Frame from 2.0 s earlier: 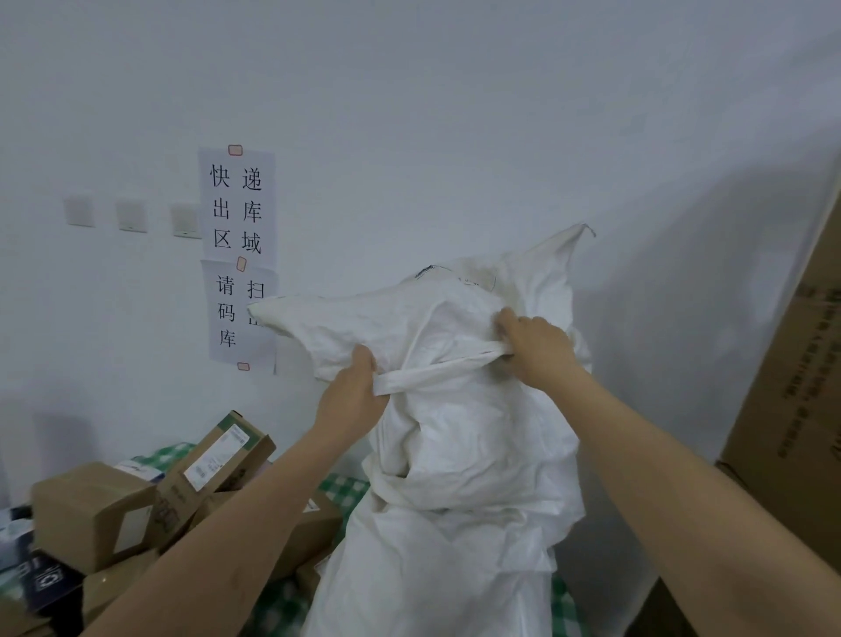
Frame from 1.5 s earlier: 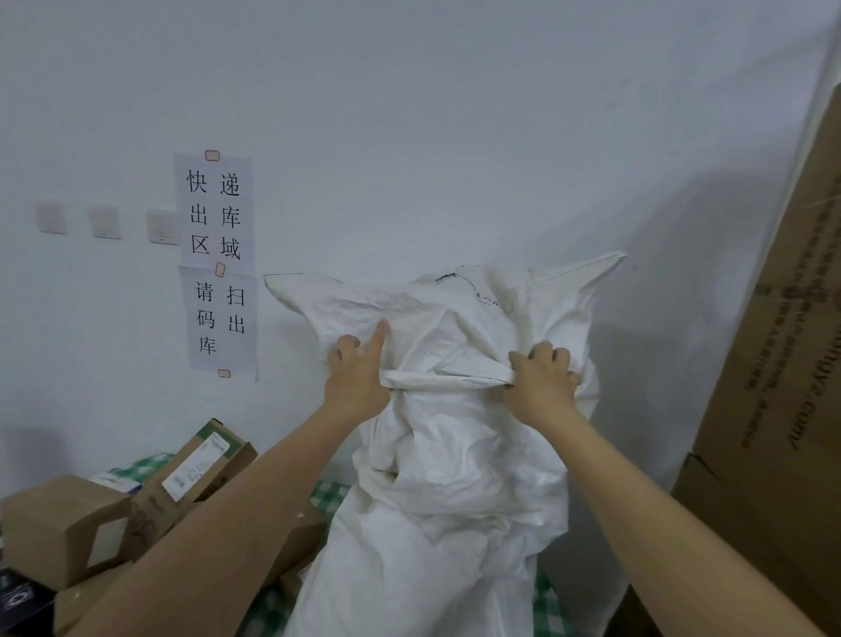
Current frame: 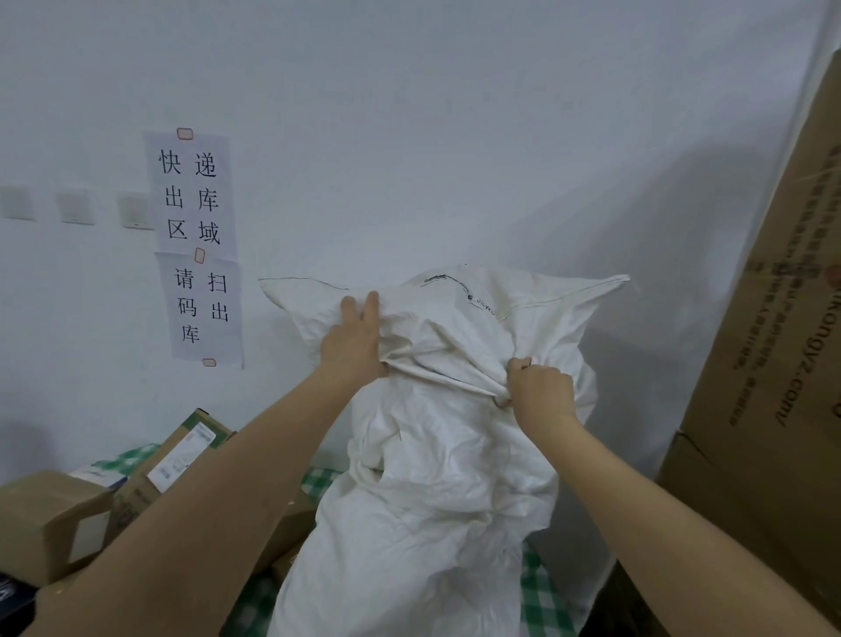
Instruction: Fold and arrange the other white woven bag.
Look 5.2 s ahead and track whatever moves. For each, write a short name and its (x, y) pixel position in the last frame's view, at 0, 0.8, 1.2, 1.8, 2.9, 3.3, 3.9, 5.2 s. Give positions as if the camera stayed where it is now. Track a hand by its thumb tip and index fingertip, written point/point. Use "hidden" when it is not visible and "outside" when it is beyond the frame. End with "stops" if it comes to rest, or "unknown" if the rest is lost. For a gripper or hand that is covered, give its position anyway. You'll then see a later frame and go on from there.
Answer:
white woven bag: (431, 453) (431, 453) (426, 411) (415, 364) (405, 394) (410, 399) (397, 380) (414, 370)
left hand: (392, 366)/(371, 295) (399, 323)/(412, 311) (423, 248)/(440, 248) (370, 199)/(381, 196) (343, 243)/(343, 251) (379, 247)/(362, 263) (338, 220)/(322, 216) (357, 230)/(361, 221)
right hand: (535, 387)/(527, 360) (495, 391)/(510, 397) (490, 350)/(499, 353) (486, 280)/(479, 276) (412, 294)/(428, 280) (406, 296)/(420, 292) (425, 214)/(422, 208) (384, 314)/(444, 236)

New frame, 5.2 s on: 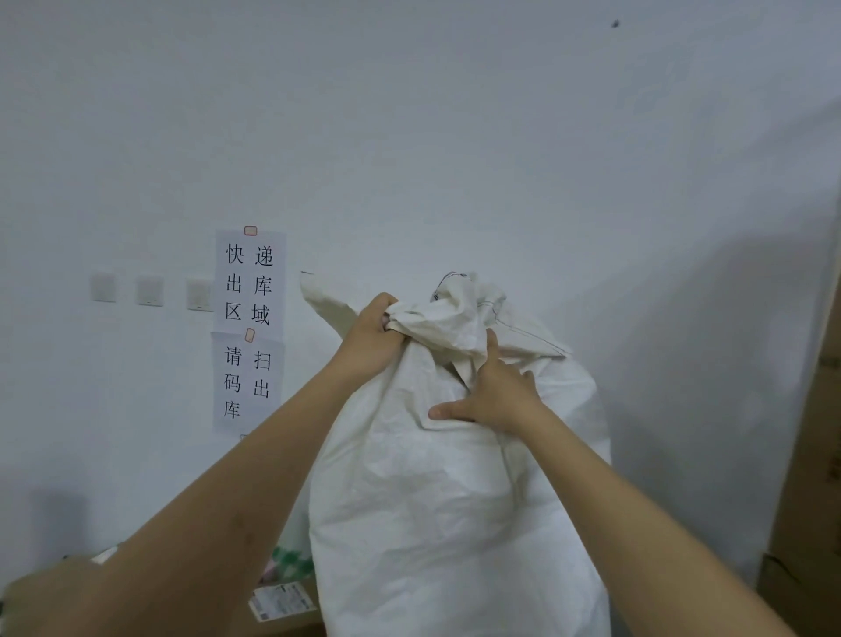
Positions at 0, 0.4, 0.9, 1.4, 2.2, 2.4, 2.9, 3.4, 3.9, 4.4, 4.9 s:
white woven bag: (453, 473) (447, 502) (450, 517) (456, 527) (442, 522) (439, 515) (431, 439) (423, 449) (426, 487) (432, 518) (430, 542)
left hand: (399, 327)/(404, 318) (375, 348)/(363, 328) (413, 430)/(369, 367) (375, 404)/(384, 386) (386, 397)/(360, 390) (390, 378)/(381, 377) (374, 301)/(383, 277) (375, 308)/(384, 293) (377, 334)/(366, 351) (405, 403)/(393, 365) (426, 464)/(406, 441)
right hand: (424, 411)/(483, 329) (437, 396)/(466, 390) (431, 392)/(460, 396) (440, 441)/(469, 357) (464, 417)/(474, 416) (471, 397)/(463, 399) (490, 330)/(478, 308) (481, 328)/(466, 316) (423, 418)/(476, 342) (480, 388)/(486, 397) (475, 398)/(483, 392)

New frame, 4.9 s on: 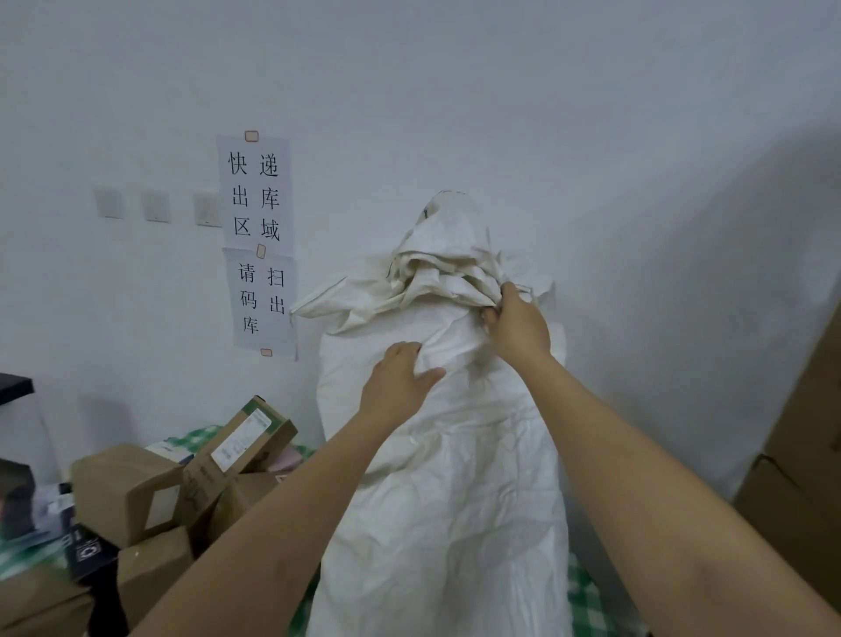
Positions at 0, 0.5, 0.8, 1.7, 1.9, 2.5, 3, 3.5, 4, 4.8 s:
white woven bag: (444, 433) (438, 437) (430, 443) (423, 441) (423, 437) (437, 432) (437, 423) (433, 420) (438, 327) (434, 280)
left hand: (441, 365)/(421, 346) (404, 364)/(406, 376) (401, 371)/(409, 374) (362, 400)/(309, 418) (359, 401)/(294, 426) (364, 407)/(356, 395) (362, 404)/(367, 408) (349, 374)/(349, 379) (377, 258)/(380, 270) (378, 182)/(379, 194)
right hand: (491, 304)/(499, 299) (475, 357)/(525, 327) (489, 397)/(513, 363) (516, 412)/(506, 397) (517, 414)/(507, 397) (519, 426)/(512, 407) (468, 345)/(500, 329) (464, 342)/(465, 349) (521, 283)/(510, 271) (508, 240)/(493, 235)

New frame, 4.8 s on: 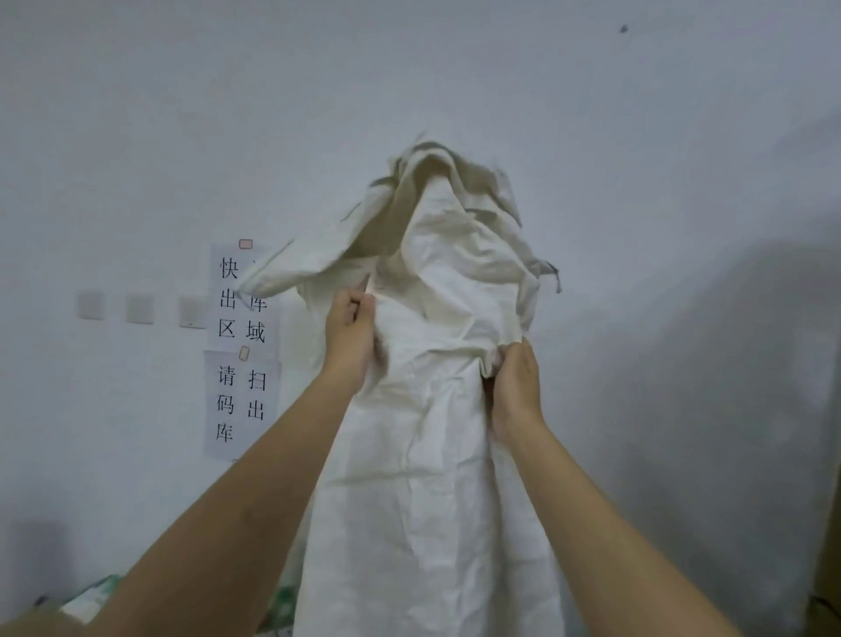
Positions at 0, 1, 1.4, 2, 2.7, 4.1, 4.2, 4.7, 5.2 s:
white woven bag: (427, 401) (443, 536) (423, 553) (431, 555) (435, 555) (472, 545) (473, 546) (477, 566) (490, 588)
left hand: (368, 299)/(368, 312) (404, 381)/(360, 360) (377, 378)/(300, 359) (370, 351)/(378, 342) (388, 376)/(300, 338) (379, 392)/(416, 370) (378, 396)/(405, 371) (353, 428)/(343, 373) (384, 377)/(336, 379)
right hand: (504, 357)/(488, 352) (511, 402)/(511, 416) (478, 439)/(499, 462) (435, 422)/(448, 369) (431, 352)/(437, 364) (472, 384)/(496, 401) (472, 388)/(508, 405) (504, 395)/(531, 419) (532, 419)/(551, 443)

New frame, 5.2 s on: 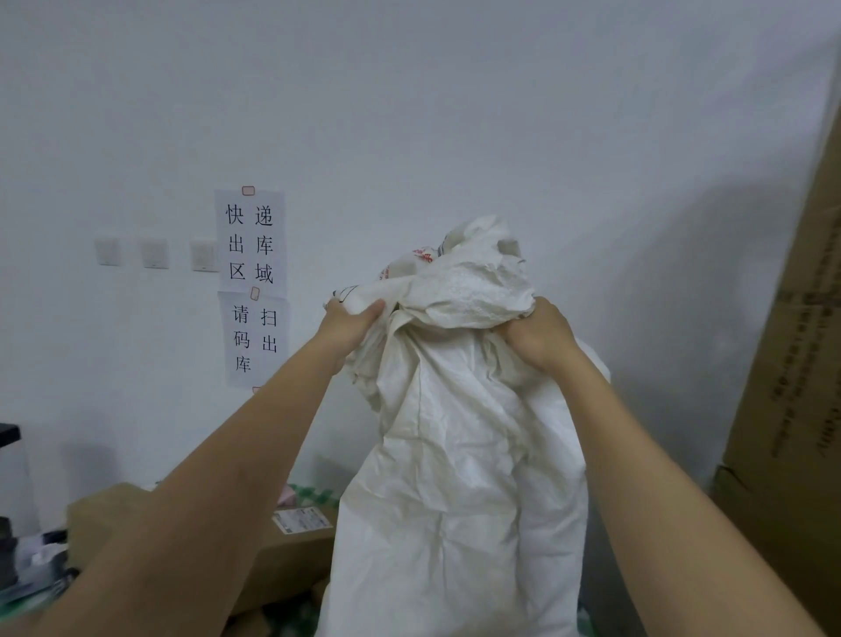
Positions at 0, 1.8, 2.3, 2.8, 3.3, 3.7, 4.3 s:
white woven bag: (460, 440) (448, 441) (424, 399) (399, 356) (401, 388) (400, 384) (406, 395)
left hand: (379, 295)/(341, 301) (351, 345)/(363, 342) unknown

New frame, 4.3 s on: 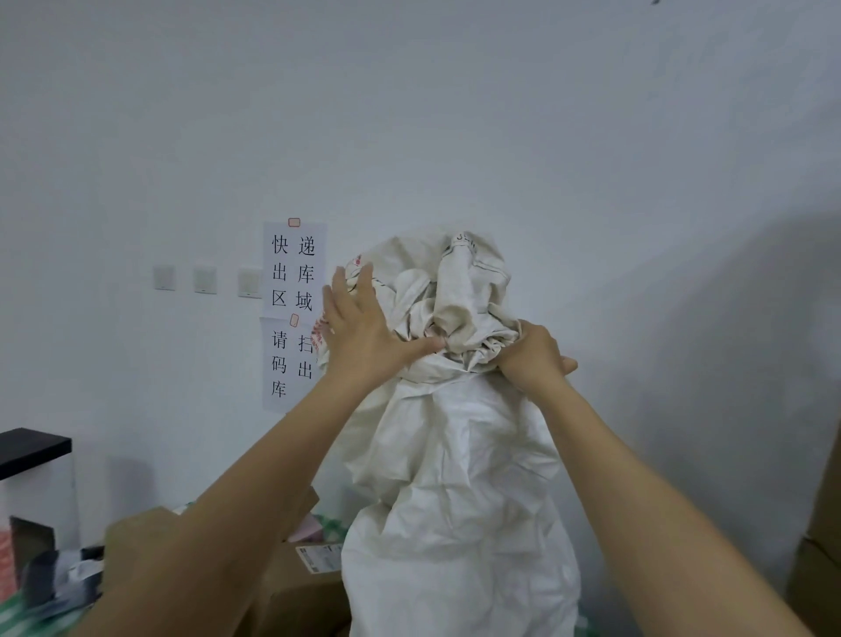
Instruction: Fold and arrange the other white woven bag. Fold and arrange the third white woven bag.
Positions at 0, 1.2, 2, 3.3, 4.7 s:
white woven bag: (447, 440) (446, 397) (457, 452) (410, 490) (410, 490)
left hand: (447, 337)/(367, 268) (446, 273)/(455, 255) (437, 360)/(411, 315) (362, 503)/(375, 493) (256, 471)/(268, 458)
right hand: (498, 343)/(503, 351) (532, 317)/(524, 291) (461, 348)/(493, 290) (414, 515)/(410, 502) (308, 481)/(308, 481)

